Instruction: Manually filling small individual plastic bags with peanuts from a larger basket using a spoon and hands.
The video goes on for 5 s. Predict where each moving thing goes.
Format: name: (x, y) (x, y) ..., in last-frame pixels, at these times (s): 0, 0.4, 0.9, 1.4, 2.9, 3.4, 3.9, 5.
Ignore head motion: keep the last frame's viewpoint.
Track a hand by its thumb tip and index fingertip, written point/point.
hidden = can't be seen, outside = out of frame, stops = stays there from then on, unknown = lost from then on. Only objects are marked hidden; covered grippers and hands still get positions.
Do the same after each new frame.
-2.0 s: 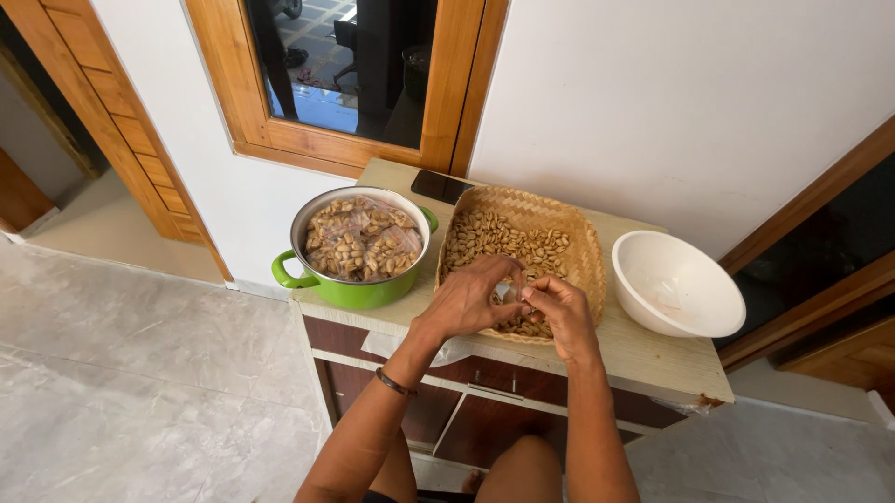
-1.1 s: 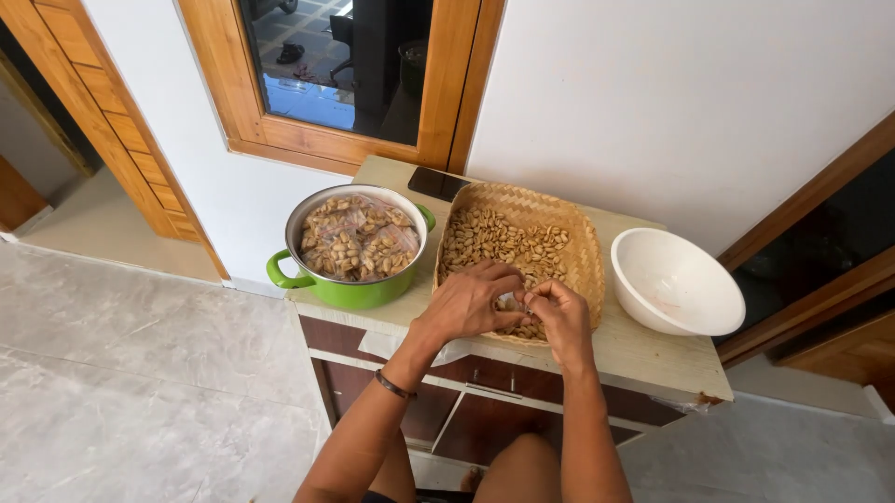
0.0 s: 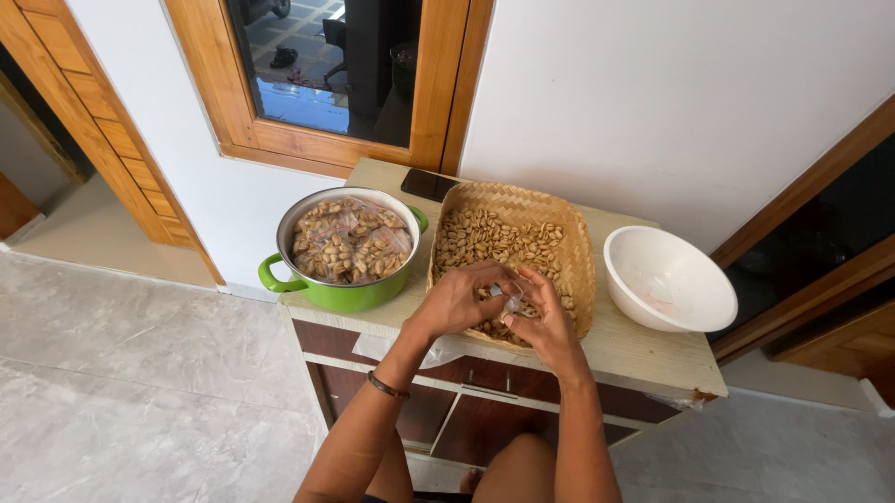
small clear plastic bag: (512, 299) (509, 303) (507, 293) (509, 298) (508, 283) (488, 268) (491, 267) (500, 275)
metal spoon: (499, 292) (499, 292) (499, 292) (499, 292) hidden (535, 306) (516, 316) (542, 298)
left hand: (506, 301)/(508, 293) (510, 302)/(512, 291) (519, 314)/(521, 270) (520, 320)/(524, 274) (511, 291)/(510, 259) (501, 277)/(493, 242) (502, 277)/(495, 243) (499, 289)/(503, 252)
right hand: (502, 317)/(521, 268) (505, 310)/(523, 266) (506, 307)/(522, 260) (510, 312)/(526, 266) (520, 302)/(536, 261) (570, 326)/(565, 322) (536, 325)/(526, 314) (574, 332)/(576, 327)

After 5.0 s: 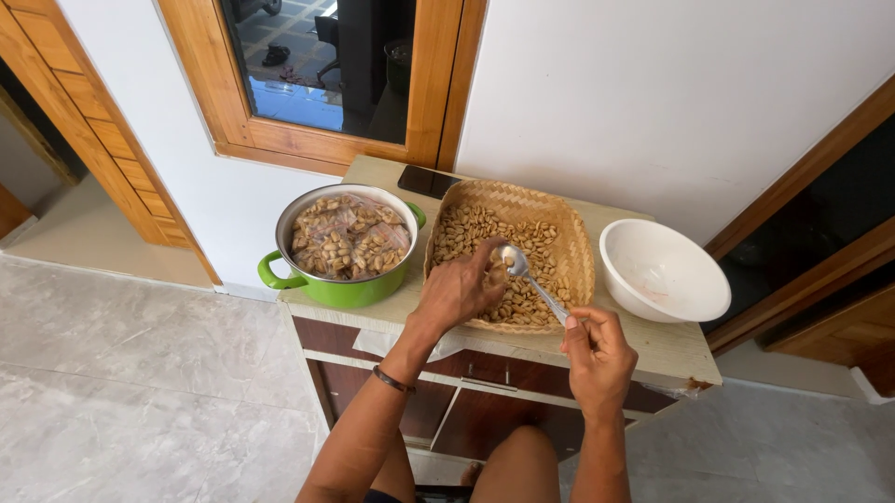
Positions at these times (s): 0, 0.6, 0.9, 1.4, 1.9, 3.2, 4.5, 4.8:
metal spoon: (538, 288) (542, 288) (546, 291) (526, 310) (537, 301) (549, 301) (550, 288) (545, 289)
left hand: (497, 281)/(500, 244) (499, 285)/(504, 251) (504, 286)/(499, 272) (502, 293)/(506, 279) (495, 282)/(495, 284) (519, 293)/(500, 256) (514, 300)/(510, 246) (516, 301)/(510, 242)
right hand: (570, 321)/(572, 316) (576, 322)/(575, 315) (582, 323)/(579, 318) (553, 322)/(548, 310) (581, 321)/(586, 309) (592, 325)/(593, 321) (581, 323)/(582, 313) (575, 325)/(577, 315)

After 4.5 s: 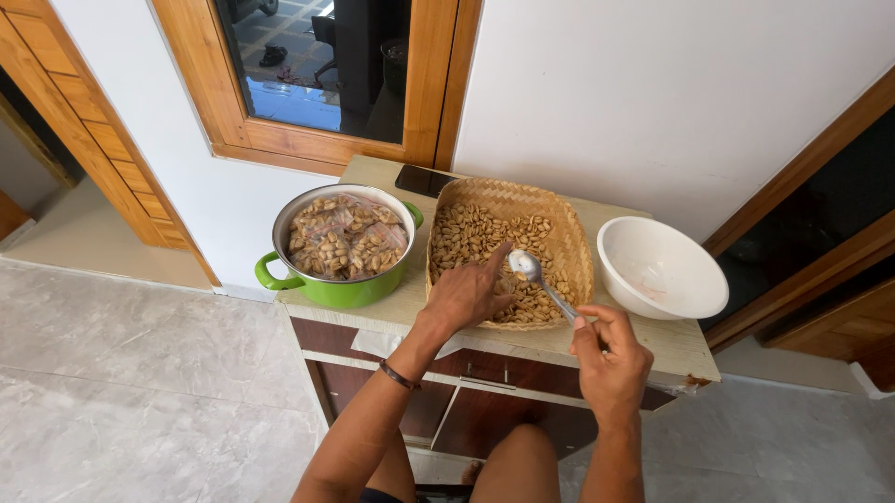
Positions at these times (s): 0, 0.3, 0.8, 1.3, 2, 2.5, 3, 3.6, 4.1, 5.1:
small clear plastic bag: (505, 279) (505, 279) (506, 280) (500, 264) (505, 267) (483, 246) (366, 213) hidden hidden hidden
left hand: (512, 300)/(508, 245) (514, 300)/(508, 241) (512, 292)/(503, 232) (512, 281)/(502, 233) (504, 280)/(505, 244) (479, 244)/(473, 217) (364, 197)/(364, 183) (415, 230)/(391, 206) (402, 235)/(394, 224) (412, 239)/(400, 215)
right hand: (579, 322)/(580, 312) (572, 325)/(575, 314) (585, 311)/(581, 305) (496, 300)/(521, 240) (513, 275)/(512, 271) (509, 278)/(513, 263) (491, 290)/(489, 286) (489, 290)/(488, 288) (488, 289)/(486, 287) (642, 236)/(650, 225)

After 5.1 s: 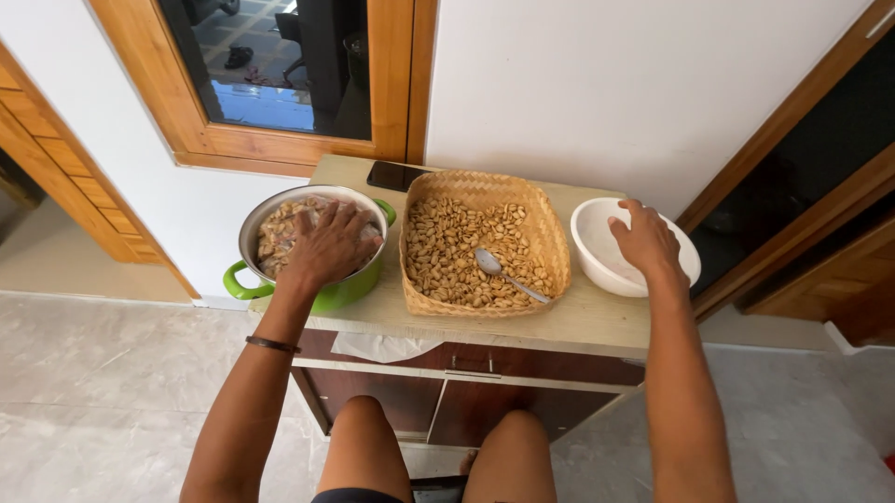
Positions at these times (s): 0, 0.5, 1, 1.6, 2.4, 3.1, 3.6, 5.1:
small clear plastic bag: hidden hidden (639, 199) (659, 190) (491, 257) (489, 256) (488, 256) (481, 256)
left hand: (383, 239)/(370, 216) (382, 239)/(370, 217) (383, 240)/(373, 217) (383, 241)/(372, 218) (346, 204)/(333, 188) (346, 208)/(328, 196) (341, 204)/(344, 189) (489, 262)/(473, 274)
right hand: (612, 219)/(621, 206) (606, 261)/(602, 256) (638, 217)/(630, 214) (651, 205)/(643, 205) (498, 277)/(493, 277) (492, 277)/(498, 283) (487, 279)/(493, 285) (487, 268)/(482, 262)

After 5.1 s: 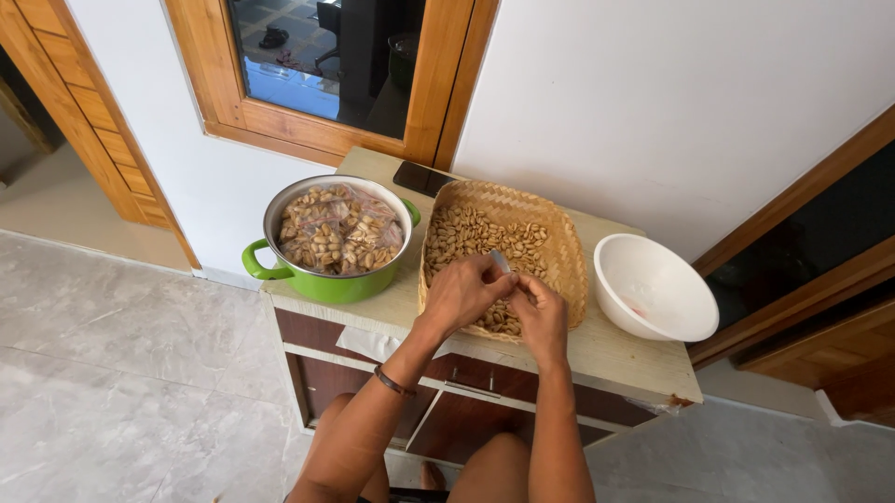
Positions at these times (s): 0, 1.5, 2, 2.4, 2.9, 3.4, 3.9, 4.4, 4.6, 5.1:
metal spoon: (502, 264) (502, 264) (502, 264) (510, 276) (518, 288) (521, 290) (521, 294) (543, 271) (567, 253) (559, 253)
small clear plastic bag: (505, 272) (517, 292) (516, 290) (502, 276) (485, 254) (483, 255) (482, 256) (483, 257) (483, 258) (488, 272)
left hand: (514, 280)/(494, 290) (512, 316)/(525, 273) (515, 311)/(522, 276) (515, 293)/(515, 256) (504, 265)/(485, 229) (503, 263)/(484, 229) (504, 264)/(481, 226) (502, 266)/(478, 225) (504, 272)/(482, 228) (511, 290)/(504, 237)
right hand: (508, 286)/(503, 279) (519, 293)/(530, 283) (523, 295)/(522, 288) (534, 293)/(529, 288) (534, 314)/(532, 289) (540, 305)/(534, 304) (540, 297)/(528, 293) (579, 278)/(579, 253) (617, 260)/(621, 229) (595, 230)/(592, 202)

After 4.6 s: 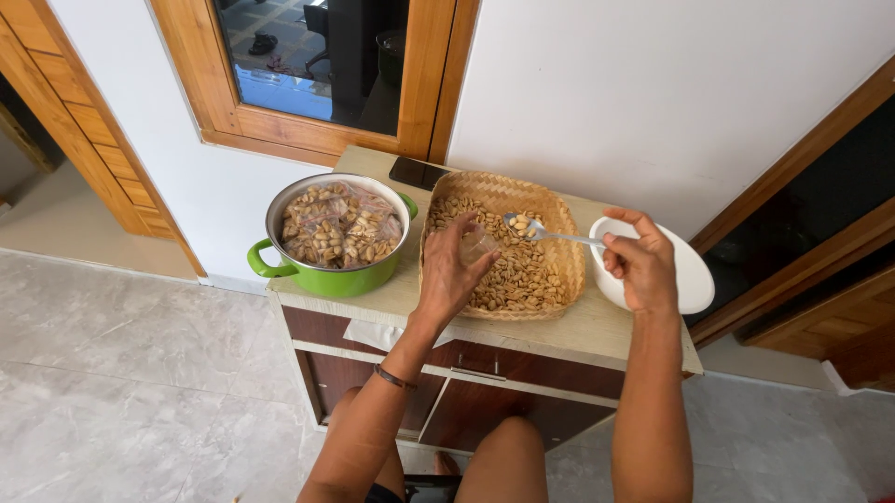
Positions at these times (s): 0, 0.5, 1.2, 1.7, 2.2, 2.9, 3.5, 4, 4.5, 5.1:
metal spoon: (558, 235) (548, 234) (554, 243) (516, 278) (553, 270) (549, 238) (530, 290) (518, 287) stops
small clear plastic bag: (477, 245) (482, 258) (472, 243) (470, 242) (473, 245) (484, 242) (469, 241) (481, 254) (506, 251) (490, 257)
left hand: (498, 257)/(474, 215) (506, 274)/(495, 223) (495, 251)/(469, 209) (496, 253)/(466, 208) (498, 256)/(470, 211) (498, 259)/(476, 214) (491, 253)/(459, 208) (499, 266)/(486, 217) (463, 233)/(462, 207) (505, 266)/(499, 232)
right hand: (607, 238)/(610, 209) (582, 210)/(579, 183) (591, 233)/(582, 212) (534, 264)/(530, 253) (585, 259)/(583, 247) (590, 238)/(587, 224) (576, 275)/(575, 275) (485, 252)/(491, 243) (522, 253)/(524, 247) (505, 262)/(505, 253)

